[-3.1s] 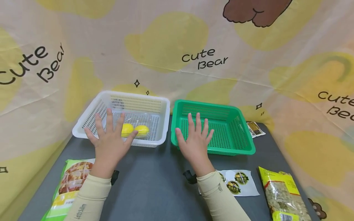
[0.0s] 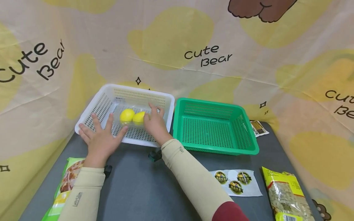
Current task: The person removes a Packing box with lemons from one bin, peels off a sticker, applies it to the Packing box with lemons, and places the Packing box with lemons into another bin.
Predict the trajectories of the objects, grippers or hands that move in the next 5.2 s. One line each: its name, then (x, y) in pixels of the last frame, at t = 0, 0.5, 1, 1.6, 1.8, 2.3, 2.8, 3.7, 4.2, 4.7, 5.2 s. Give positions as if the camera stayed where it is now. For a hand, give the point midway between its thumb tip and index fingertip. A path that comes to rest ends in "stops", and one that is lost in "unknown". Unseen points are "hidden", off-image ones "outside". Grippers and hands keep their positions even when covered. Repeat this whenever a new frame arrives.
clear plastic box with lemons: (136, 113) (146, 106) (169, 119) (173, 154) (167, 166) (165, 170) stops
right hand: (146, 106) (160, 102) (183, 116) (192, 151) (185, 161) (178, 165) (177, 166) (209, 179) (209, 180) (211, 181) (212, 182)

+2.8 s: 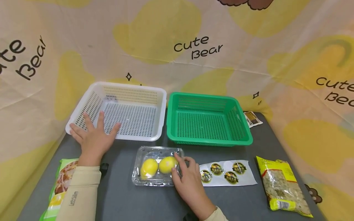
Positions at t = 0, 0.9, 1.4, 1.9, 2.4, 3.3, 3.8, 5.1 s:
round black and gold sticker: (206, 176) (206, 176) (206, 176) (204, 176) (204, 177) (212, 172) (201, 164) (160, 163)
left hand: (107, 117) (208, 195) (202, 202) (200, 199) (200, 199) (200, 200) (198, 186) (153, 162)
right hand: (172, 161) (205, 172) (205, 174) (206, 174) (207, 175) (216, 170) (204, 163) (161, 161)

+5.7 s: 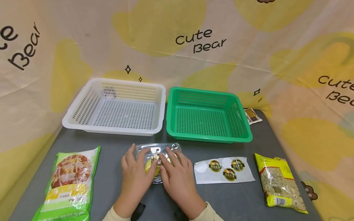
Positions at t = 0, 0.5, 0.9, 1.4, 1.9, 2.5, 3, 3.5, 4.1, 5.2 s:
right hand: (158, 161) (155, 167) (153, 168) (152, 169) (154, 171) (202, 147) (248, 117) (237, 110) stops

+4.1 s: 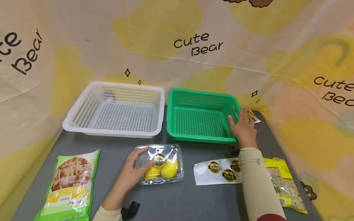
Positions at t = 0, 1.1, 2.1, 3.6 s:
clear plastic box with lemons: (159, 164) (160, 161) (193, 122) (200, 118)
round black and gold sticker: (159, 160) (160, 157) (195, 118) (200, 115)
left hand: (149, 156) (149, 155) (185, 113) (194, 114)

